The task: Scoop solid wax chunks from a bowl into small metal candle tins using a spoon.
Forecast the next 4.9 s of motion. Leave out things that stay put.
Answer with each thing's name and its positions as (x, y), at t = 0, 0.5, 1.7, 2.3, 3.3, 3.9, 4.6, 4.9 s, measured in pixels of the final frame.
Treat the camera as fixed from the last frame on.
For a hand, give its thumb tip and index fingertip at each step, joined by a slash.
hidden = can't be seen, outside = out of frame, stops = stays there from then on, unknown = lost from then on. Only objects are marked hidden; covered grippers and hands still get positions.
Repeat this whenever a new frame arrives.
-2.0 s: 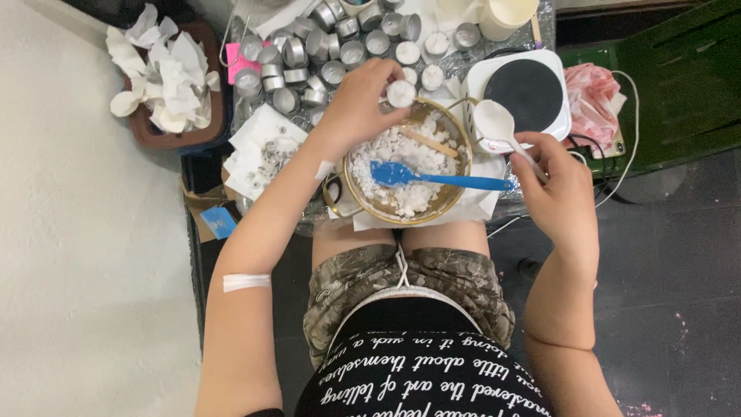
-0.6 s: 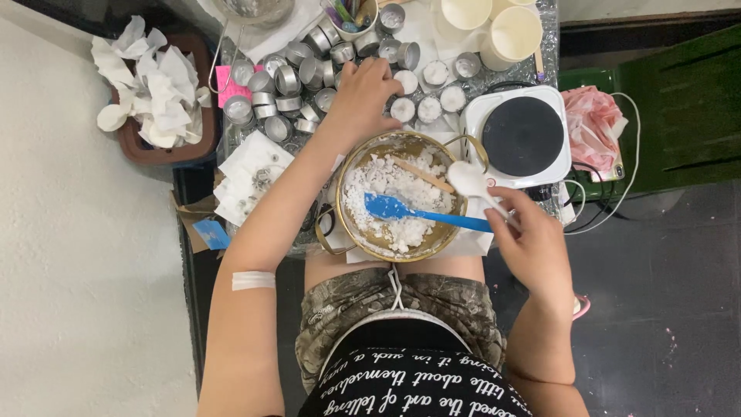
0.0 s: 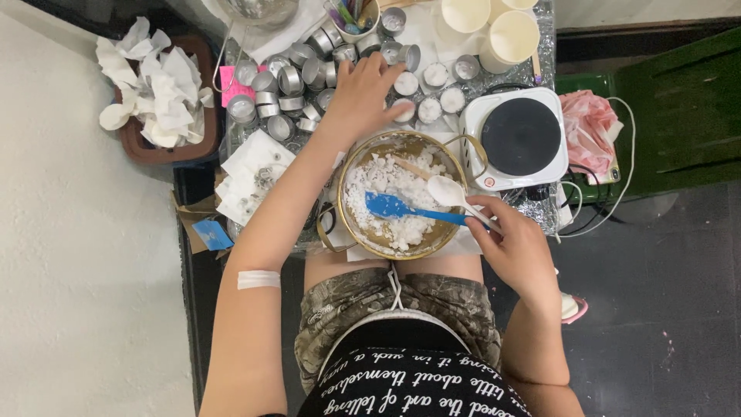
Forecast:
white plastic spoon: (465, 205) (467, 205) (489, 189) (462, 197) (463, 206) (463, 204) (447, 195) (447, 195)
small metal candle tin: (406, 83) (408, 84) (402, 173) (389, 202) (399, 199) (402, 194) (384, 180) (388, 177)
left hand: (409, 106)/(402, 67) (392, 78)/(399, 79) (409, 195)/(388, 138) (391, 220)/(389, 176) (407, 215)/(398, 180) (412, 210)/(400, 177) (397, 196)/(380, 163) (388, 189)/(386, 158)
right hand: (466, 222)/(472, 199) (466, 221)/(471, 198) (495, 194)/(491, 187) (480, 202)/(457, 188) (476, 212)/(462, 200) (477, 212)/(463, 198) (451, 203)/(444, 188) (454, 203)/(445, 187)

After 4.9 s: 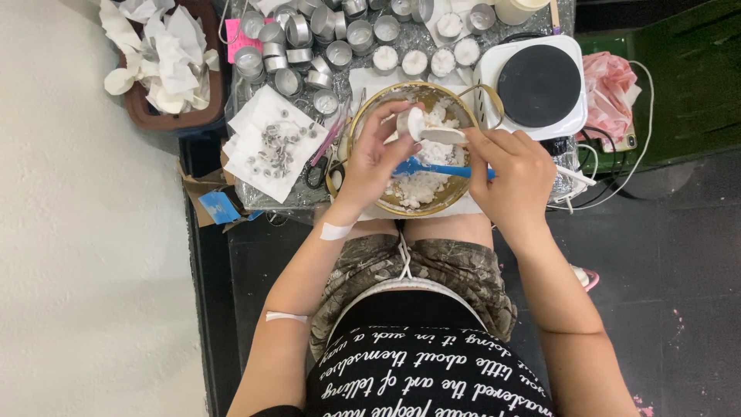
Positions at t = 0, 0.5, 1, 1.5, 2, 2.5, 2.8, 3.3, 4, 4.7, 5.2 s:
white plastic spoon: (470, 140) (462, 146) (464, 147) (465, 148) (464, 150) (461, 150) (457, 153) (478, 136) (459, 142) (458, 140) (465, 139)
small metal candle tin: (410, 124) (406, 127) (410, 131) (412, 133) (413, 138) (411, 140) (406, 143) (395, 142) (404, 153) (405, 146) (399, 146)
left hand: (408, 140)/(406, 107) (410, 143)/(403, 116) (415, 149)/(410, 118) (417, 152)/(413, 119) (417, 154)/(415, 125) (405, 152)/(417, 138) (396, 157)/(415, 147) (402, 163)/(380, 132) (406, 174)/(397, 138) (405, 166)/(402, 121) (404, 165)/(402, 124)
right hand: (477, 149)/(469, 131) (465, 151)/(459, 138) (464, 154)/(462, 142) (465, 154)/(463, 143) (465, 157)/(459, 143) (460, 156)/(454, 146) (456, 160)/(451, 163) (478, 141)/(472, 126) (467, 150)/(455, 134) (464, 150)/(454, 132) (463, 148)/(460, 131)

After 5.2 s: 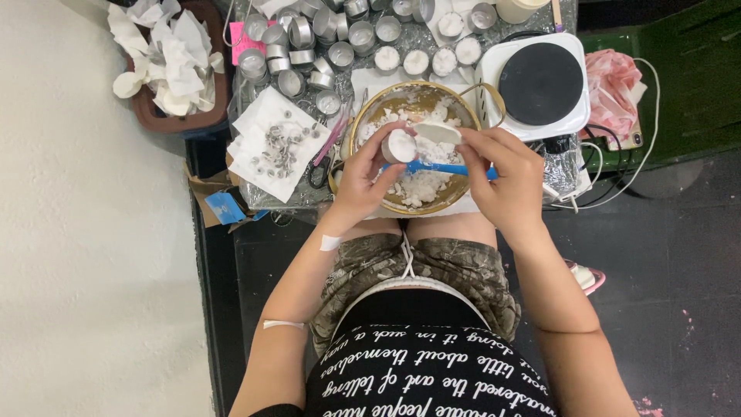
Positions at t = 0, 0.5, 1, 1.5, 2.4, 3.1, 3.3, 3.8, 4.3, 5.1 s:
white plastic spoon: (464, 139) (467, 139) (448, 139) (447, 139) (476, 133) (463, 135) (460, 143) (455, 139) (453, 143) (447, 148)
small metal candle tin: (399, 146) (399, 146) (412, 156) (413, 155) (426, 144) (398, 136) (387, 80) (422, 19) (420, 28) (420, 28)
left hand: (404, 165)/(402, 124) (406, 168)/(405, 123) (402, 155)/(409, 136) (407, 151)/(412, 139) (396, 147)/(403, 136) (412, 155)/(397, 108) (400, 94)/(383, 64) (424, 34)/outside (419, 49)/(414, 47) (340, 113)/(315, 82)
right hand: (462, 148)/(460, 131) (453, 149)/(449, 144) (420, 152)/(419, 146) (424, 147)/(420, 147) (444, 137)/(442, 129) (449, 139)/(463, 137) (444, 147)/(456, 145) (437, 146)/(448, 136) (436, 152)/(451, 138) (437, 154)/(440, 138)

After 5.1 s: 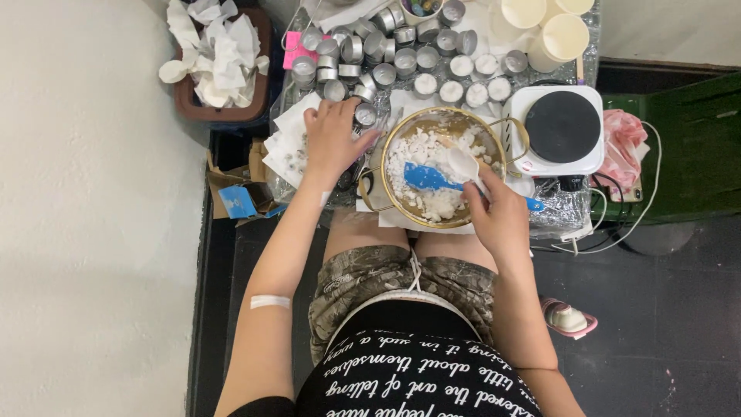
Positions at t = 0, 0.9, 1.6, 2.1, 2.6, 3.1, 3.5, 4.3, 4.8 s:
white plastic spoon: (476, 181) (436, 154) (477, 156) (482, 171) (486, 175) (480, 187) (512, 179) (484, 166) (467, 161)
small metal candle tin: (366, 115) (371, 152) (430, 161) (455, 164) (450, 167) (453, 172) (451, 172) (386, 160) (380, 154)
left hand: (376, 132)/(358, 99) (382, 163)/(358, 135) (436, 180)/(423, 145) (456, 183)/(443, 144) (450, 183)/(444, 150) (447, 185)/(446, 152) (441, 193)/(445, 155) (373, 162)/(382, 139) (368, 157)/(372, 141)
right hand: (467, 185)/(471, 170) (434, 156)/(431, 152) (481, 161)/(481, 147) (484, 177)/(485, 166) (487, 183)/(486, 167) (488, 198)/(469, 185) (518, 184)/(501, 177) (484, 168)/(478, 167) (459, 163)/(451, 152)

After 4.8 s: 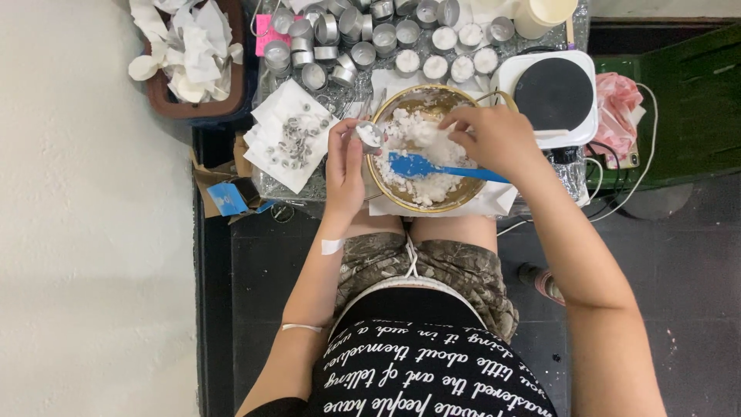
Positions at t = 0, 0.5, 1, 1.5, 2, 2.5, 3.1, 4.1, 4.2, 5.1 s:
white plastic spoon: (461, 136) (481, 129) (505, 138) (490, 157) (473, 153) (475, 157) (492, 151) (483, 157) (477, 158) (494, 164)
small metal candle tin: (368, 136) (439, 140) (435, 138) (438, 146) (431, 146) (431, 146) (427, 144) (428, 148) (426, 147) (419, 149)
left hand: (357, 140)/(360, 122) (420, 135)/(437, 123) (413, 136)/(428, 122) (419, 140)/(435, 129) (413, 142)/(427, 129) (411, 143)/(421, 127) (407, 145)/(416, 128) (428, 169)/(409, 125) (429, 167)/(411, 126) (403, 155)/(413, 126)
right hand: (453, 139)/(444, 128) (485, 134)/(485, 122) (503, 143)/(507, 135) (504, 166)/(489, 157) (476, 162)/(470, 151) (486, 163)/(473, 154) (494, 159)/(492, 145) (484, 160)/(483, 141) (479, 164)/(477, 145) (497, 168)/(492, 143)

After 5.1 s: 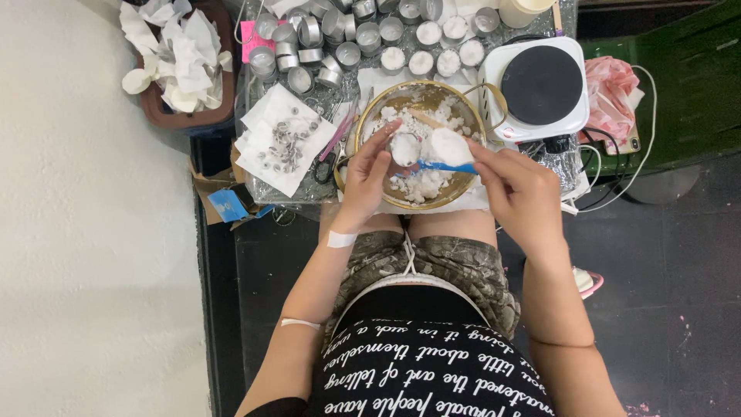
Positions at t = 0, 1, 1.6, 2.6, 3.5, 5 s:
white plastic spoon: (475, 161) (451, 173) (469, 172) (445, 181) (480, 158) hidden
small metal candle tin: (404, 149) (411, 161) (410, 171) (404, 163) (406, 163) (454, 138)
left hand: (388, 156)/(396, 127) (409, 176)/(422, 145) (408, 193)/(415, 150) (411, 183)/(397, 155) (419, 180)/(395, 155) (389, 169)/(411, 152)
right hand: (478, 164)/(471, 140) (472, 184)/(436, 171) (480, 179)/(462, 167) (455, 189)/(441, 177) (488, 167)/(469, 152) (450, 153)/(469, 112)

